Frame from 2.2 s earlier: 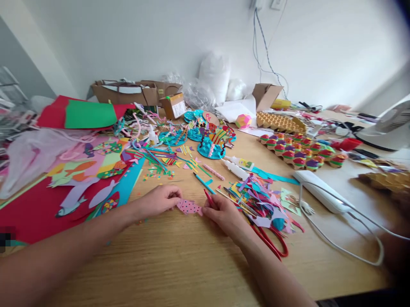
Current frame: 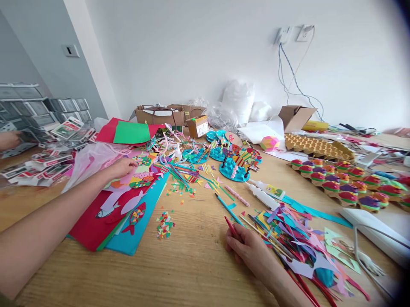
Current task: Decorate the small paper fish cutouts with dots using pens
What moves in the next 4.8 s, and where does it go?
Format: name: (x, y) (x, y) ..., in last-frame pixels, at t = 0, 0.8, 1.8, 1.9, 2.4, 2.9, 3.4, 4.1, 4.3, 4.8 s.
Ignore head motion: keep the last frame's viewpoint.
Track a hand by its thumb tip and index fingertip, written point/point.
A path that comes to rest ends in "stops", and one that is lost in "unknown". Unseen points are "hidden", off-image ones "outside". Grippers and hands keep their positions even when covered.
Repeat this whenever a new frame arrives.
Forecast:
lavender paper fish: (131, 203) (131, 203) (131, 203) (131, 203) (131, 203) (128, 201) (125, 199) (151, 200) (169, 211) (198, 225)
red pen with translucent barrel: (233, 229) (233, 230) (232, 228) (232, 228) (233, 229) (233, 229) (232, 230) (235, 229) (235, 225) (228, 221)
left hand: (141, 167)/(139, 165) (127, 171)/(126, 166) (132, 172)/(132, 168) (134, 181)/(135, 177) (142, 202)/(143, 197) (145, 202)/(145, 195) (140, 194)/(140, 190) (158, 190)/(165, 188) (174, 201)/(184, 201) (202, 214)/(212, 214)
right hand: (227, 240)/(229, 244) (227, 239)/(229, 245) (225, 237)/(228, 245) (225, 238)/(228, 244) (225, 240)/(228, 244) (226, 240)/(229, 244) (226, 239)/(229, 244) (227, 236)/(230, 242) (226, 231)/(227, 237) (229, 223)/(227, 233)

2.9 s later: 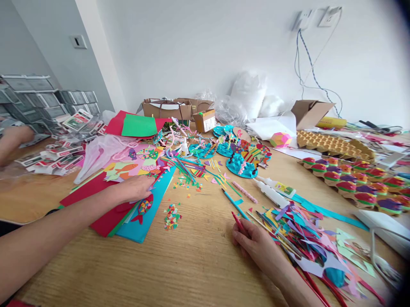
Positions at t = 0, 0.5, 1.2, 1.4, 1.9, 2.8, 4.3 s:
lavender paper fish: (136, 193) (134, 190) (160, 192) (178, 203) (207, 218) (213, 215) (213, 214)
red pen with translucent barrel: (240, 224) (239, 225) (242, 224) (242, 221) (235, 216) (248, 212) (232, 237)
left hand: (152, 194)/(153, 188) (147, 186)/(147, 183) (165, 183)/(173, 181) (182, 194)/(191, 194) (209, 208)/(219, 209) (195, 222)/(201, 230) (198, 235)/(213, 226)
right hand: (232, 234)/(235, 238) (232, 234)/(236, 238) (234, 231)/(237, 237) (233, 226)/(234, 232) (237, 219)/(234, 228) (248, 220)/(242, 207) (221, 223)/(215, 217)

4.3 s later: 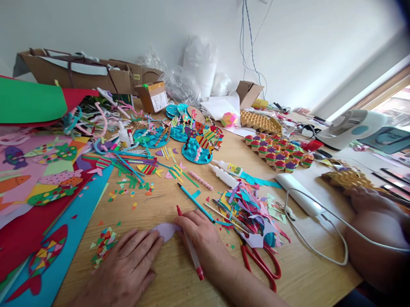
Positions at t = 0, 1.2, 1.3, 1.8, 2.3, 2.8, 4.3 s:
red pen with translucent barrel: (190, 244) (195, 246) (195, 243) (192, 244) (191, 245) (191, 254) (191, 236)
left hand: (149, 261)/(168, 241) (151, 257)/(166, 241) (153, 254)/(165, 241) (155, 253)/(165, 237) (155, 253)/(164, 237) (153, 254)/(165, 238) (154, 257)/(168, 244)
right hand: (178, 230)/(170, 225) (173, 233)/(171, 234) (173, 234)/(172, 236) (173, 235)/(172, 237) (171, 234)/(169, 236) (169, 238)/(167, 241) (183, 226)/(172, 224)

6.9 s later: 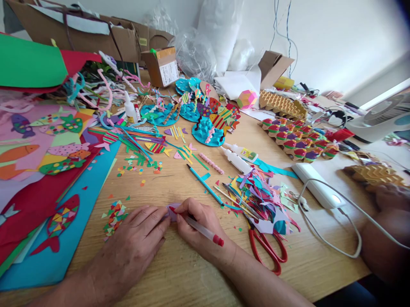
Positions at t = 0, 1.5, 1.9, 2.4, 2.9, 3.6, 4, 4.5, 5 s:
red pen with translucent barrel: (197, 226) (198, 226) (198, 227) (198, 226) (198, 226) (197, 226) (198, 225) (203, 224) (207, 237)
right hand: (180, 217)/(179, 218) (180, 216)/(179, 220) (180, 216)/(180, 220) (181, 216)/(180, 220) (180, 216)/(180, 220) (180, 216)/(180, 220) (181, 215)/(180, 219) (184, 215)/(184, 219) (186, 223)/(184, 226)

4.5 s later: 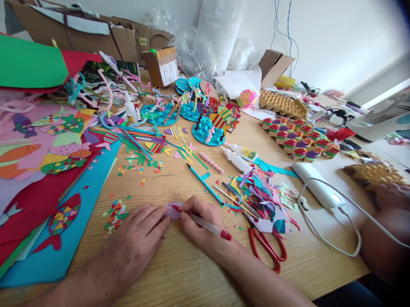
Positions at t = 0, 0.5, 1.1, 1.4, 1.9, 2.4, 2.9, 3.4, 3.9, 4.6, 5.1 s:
lavender paper fish: (174, 210) (178, 209) (176, 208) (176, 208) (175, 208) (177, 208) (178, 213) (177, 219) (178, 222) (173, 226) (177, 225)
red pen with translucent barrel: (203, 223) (207, 235) (205, 234) (205, 233) (204, 234) (206, 233) (211, 227) (203, 229) (203, 226) (182, 221) (188, 215)
left hand: (161, 229)/(173, 218) (159, 229)/(173, 218) (160, 229)/(175, 218) (160, 230)/(174, 217) (160, 229)/(175, 217) (159, 230)/(176, 217) (166, 239)/(179, 229) (165, 241)/(179, 230) (168, 244)/(181, 234) (158, 238)/(173, 237) (157, 239)/(174, 237)
right hand: (185, 214)/(184, 218) (187, 222)/(185, 224) (187, 221)/(185, 224) (186, 221)/(184, 224) (186, 220)/(184, 223) (187, 220)/(185, 223) (194, 209)/(191, 207) (185, 215)/(182, 213) (188, 214)/(182, 210) (176, 210)/(166, 204) (181, 206)/(171, 196)

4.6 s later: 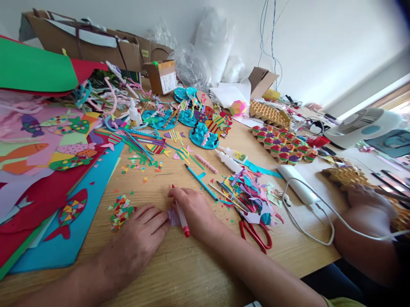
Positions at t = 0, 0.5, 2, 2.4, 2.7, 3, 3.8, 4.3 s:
lavender paper fish: (174, 217) (177, 216) (178, 216) (178, 214) (178, 213) (178, 213) (180, 210) (179, 209)
red pen with translucent barrel: (181, 214) (187, 209) (247, 197) (234, 209) (223, 221) (213, 229) (207, 232) (206, 232)
left hand: (161, 226)/(174, 227) (160, 227)/(174, 227) (166, 229)/(167, 228) (168, 229)/(168, 227) (168, 231)/(174, 226) (166, 228)/(176, 223) (166, 229)/(179, 220) (166, 231)/(179, 220)
right hand: (176, 204)/(167, 199) (180, 201)/(171, 192) (229, 193)/(227, 185) unknown

